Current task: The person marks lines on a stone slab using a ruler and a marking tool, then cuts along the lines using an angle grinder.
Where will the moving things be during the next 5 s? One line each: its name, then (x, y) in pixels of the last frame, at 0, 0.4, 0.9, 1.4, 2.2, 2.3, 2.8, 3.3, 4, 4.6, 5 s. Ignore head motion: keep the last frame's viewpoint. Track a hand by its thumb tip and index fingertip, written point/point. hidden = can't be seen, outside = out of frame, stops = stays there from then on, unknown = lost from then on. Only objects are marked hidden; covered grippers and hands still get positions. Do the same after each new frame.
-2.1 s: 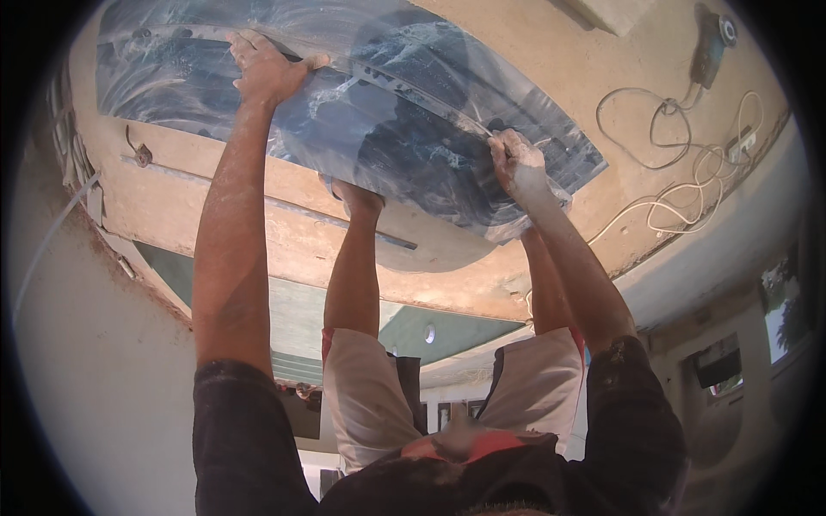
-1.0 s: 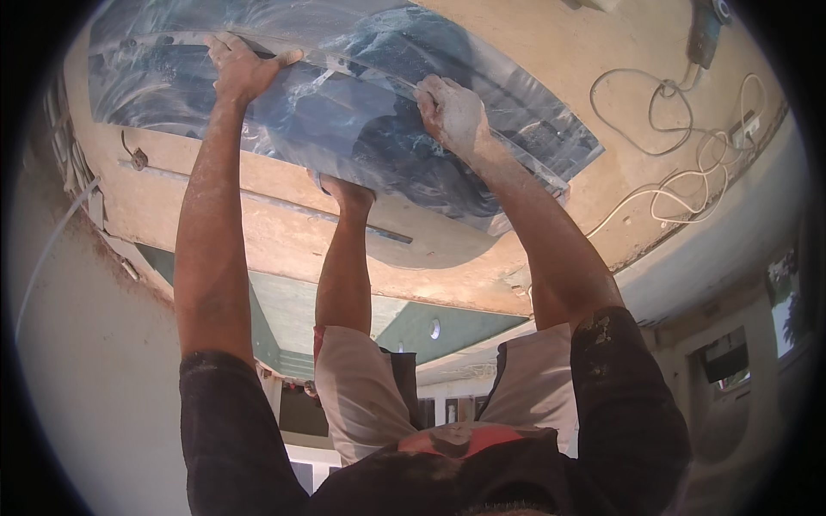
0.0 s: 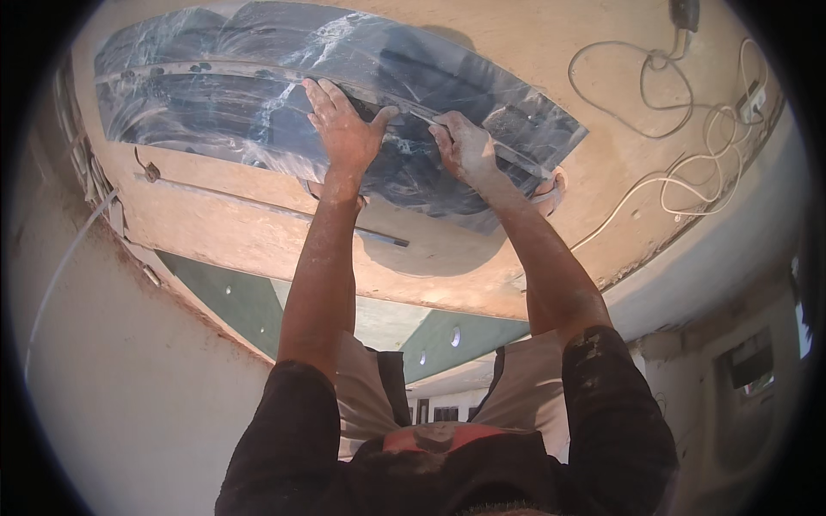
long metal straightedge ruler: (303, 79) (321, 85) (347, 85) (340, 78) (339, 79) (338, 79) (333, 77) hidden hidden hidden (342, 79)
small silver marking tool: (429, 120) (423, 126) (560, 179) (558, 174) (534, 159) (518, 149) (456, 109) (422, 97) (554, 168) (561, 175) (550, 171)
left hand: (399, 111)/(320, 83) (393, 106)/(313, 79) (387, 101)/(306, 74) (384, 93)/(303, 69) (385, 94)/(306, 70) unknown
right hand: (433, 129)/(439, 124) (434, 136)/(435, 131) (560, 183)/(563, 181) (557, 175)/(557, 173) (536, 162)/(538, 161) (523, 153)/(524, 150) (461, 115)/(465, 114) (427, 102)/(430, 97) (552, 172)/(555, 172) (560, 181)/(563, 181) (550, 174)/(552, 175)

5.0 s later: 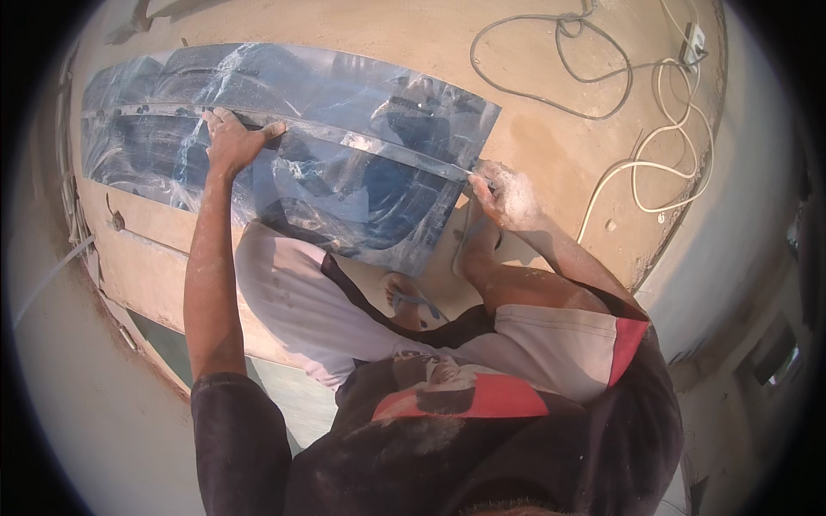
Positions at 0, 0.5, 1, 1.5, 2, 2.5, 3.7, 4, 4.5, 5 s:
long metal straightedge ruler: (252, 117) (251, 117) (251, 116) (251, 116) (233, 113) (224, 123) (237, 238) (239, 231) (220, 240) (220, 240)
small silver marking tool: (475, 175) (455, 166) (456, 163) (493, 181) (415, 147) (425, 155) (408, 157) (390, 203) (335, 191) (297, 250)
right hand: (474, 178)/(480, 181) (457, 171)/(461, 173) (464, 174)/(469, 177) (497, 187)/(501, 183) (418, 170)/(422, 144) (414, 168)/(418, 147) (414, 173)/(417, 161) (399, 219)/(397, 204) (348, 223)/(351, 201) outside

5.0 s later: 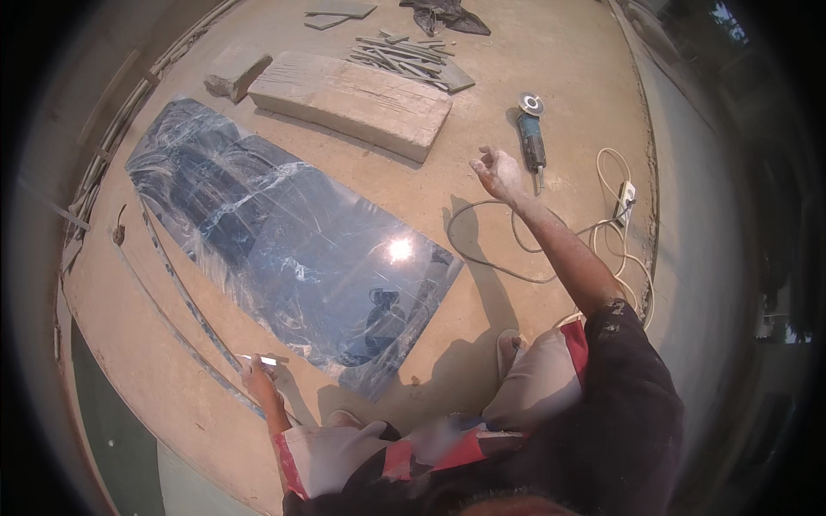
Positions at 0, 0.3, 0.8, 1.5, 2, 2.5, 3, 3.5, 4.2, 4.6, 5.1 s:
small silver marking tool: (262, 360) (253, 386) (259, 384) stops
teal corded angle grinder: (530, 133) (528, 129) (528, 137) (710, 226) (775, 337) (569, 274) (521, 279) (497, 293) (483, 299) (478, 299) (476, 298)
left hand: (255, 355)/(262, 358) (251, 386)/(242, 394) (252, 387)/(235, 383) (560, 274)/(527, 262) (674, 354)/(662, 341) (591, 332)/(564, 313) (553, 331)/(515, 321) (539, 337)/(505, 330) (542, 321)/(509, 321) (535, 320)/(504, 322) (535, 320)/(503, 323)
right hand: (468, 168)/(478, 154) (522, 149)/(542, 149) (523, 156)/(527, 156) (699, 240)/(700, 226) (785, 294)/(787, 278) (564, 295)/(562, 275) (520, 301)/(514, 284) (498, 316)/(494, 293) (484, 320)/(482, 292) stops

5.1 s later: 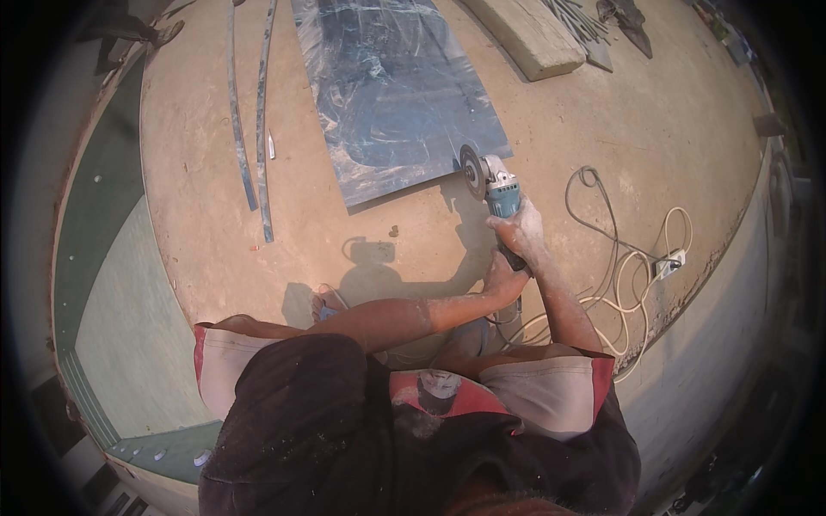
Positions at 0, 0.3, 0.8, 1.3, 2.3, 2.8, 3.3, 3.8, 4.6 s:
teal corded angle grinder: (502, 201) (501, 200) (501, 196) (502, 193) (502, 190) (499, 186) (499, 183) (497, 178) (494, 172)
left hand: (536, 266)/(506, 251) (535, 264)/(506, 250) (536, 263)/(507, 249) (534, 260)/(512, 245) (382, 204)/(375, 144) stops
right hand: (490, 220)/(509, 201) (490, 220)/(510, 200) (492, 217)/(510, 198) (492, 213)/(510, 194) (491, 211)/(509, 191) (491, 207)/(509, 188) (489, 203)/(504, 185) (488, 199)/(503, 183) (485, 192)/(503, 176)

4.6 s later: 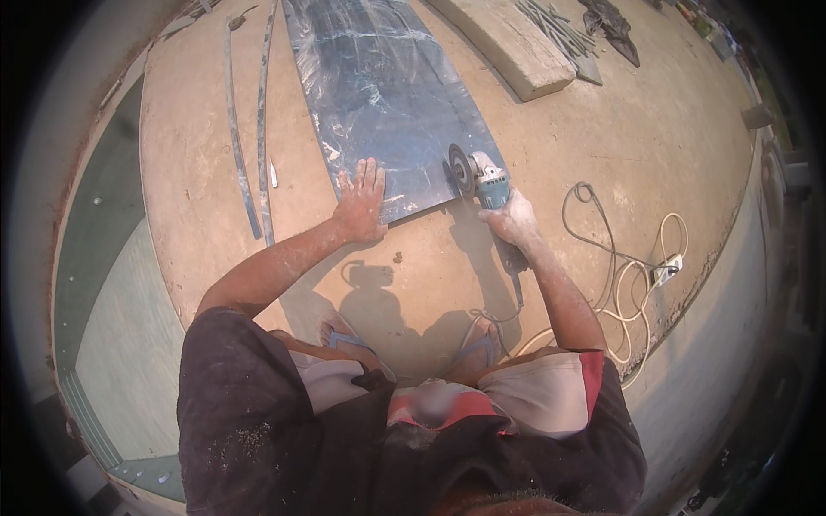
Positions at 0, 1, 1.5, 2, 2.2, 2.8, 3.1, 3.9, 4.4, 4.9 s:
teal corded angle grinder: (492, 193) (491, 186) (491, 182) (488, 178) (486, 177) (485, 172) (483, 170) (480, 162) (479, 159) (476, 153)

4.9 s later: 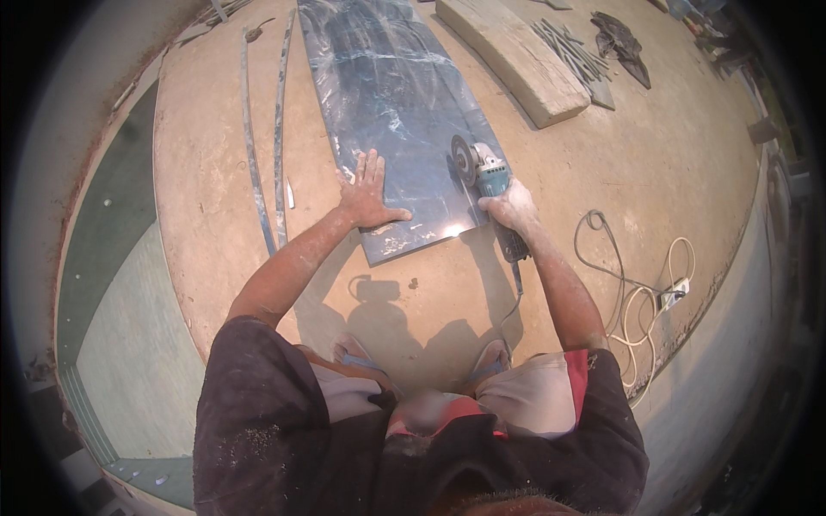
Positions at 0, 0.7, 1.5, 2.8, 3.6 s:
teal corded angle grinder: (493, 182) (489, 175) (486, 167) (480, 153) (476, 146)
right hand: (484, 204)/(503, 187) (481, 197)/(499, 182) (479, 188)/(496, 174) (474, 174)/(493, 160) (470, 167)/(488, 153)

